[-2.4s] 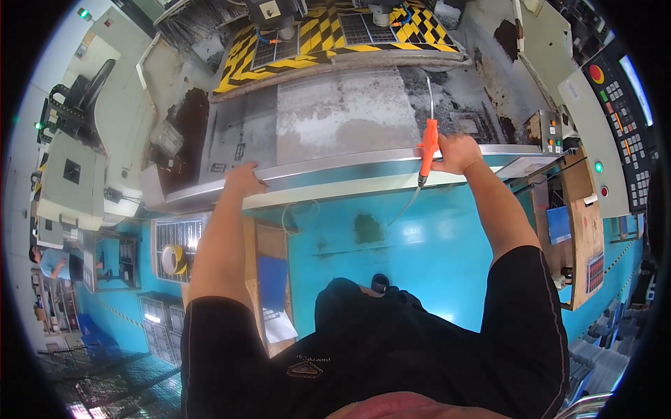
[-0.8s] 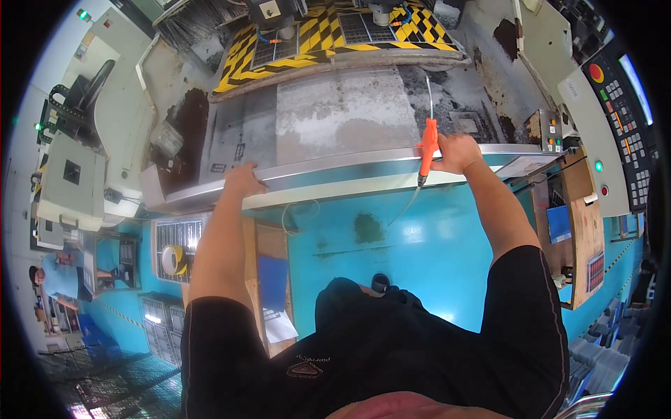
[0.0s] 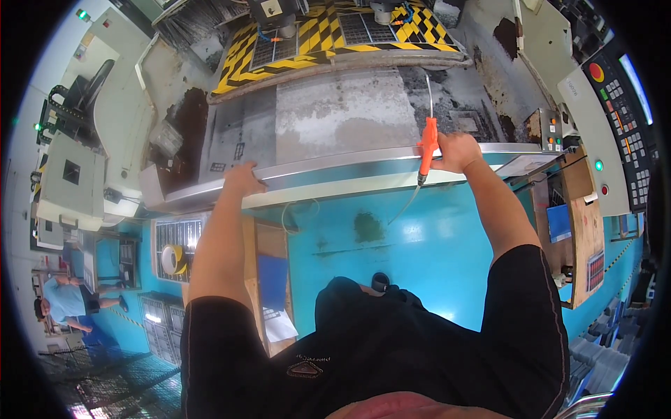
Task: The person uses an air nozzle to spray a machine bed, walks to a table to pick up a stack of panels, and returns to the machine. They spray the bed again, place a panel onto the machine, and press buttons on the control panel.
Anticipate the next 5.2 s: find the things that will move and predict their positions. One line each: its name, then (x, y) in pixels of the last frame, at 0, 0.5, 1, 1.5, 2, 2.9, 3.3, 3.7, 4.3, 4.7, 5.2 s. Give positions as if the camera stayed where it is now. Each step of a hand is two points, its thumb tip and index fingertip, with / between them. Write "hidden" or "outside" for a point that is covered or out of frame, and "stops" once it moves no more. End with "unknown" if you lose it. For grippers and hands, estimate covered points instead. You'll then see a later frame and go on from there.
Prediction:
left hand: (264, 190)/(253, 164) (263, 189)/(254, 164) (265, 190)/(254, 164) (265, 190)/(254, 164) (254, 184)/(243, 160) (233, 172)/(222, 146) (305, 288)/(303, 277) (299, 312)/(302, 305) (338, 372)/(341, 362) (403, 347)/(398, 339) (449, 347)/(446, 340)

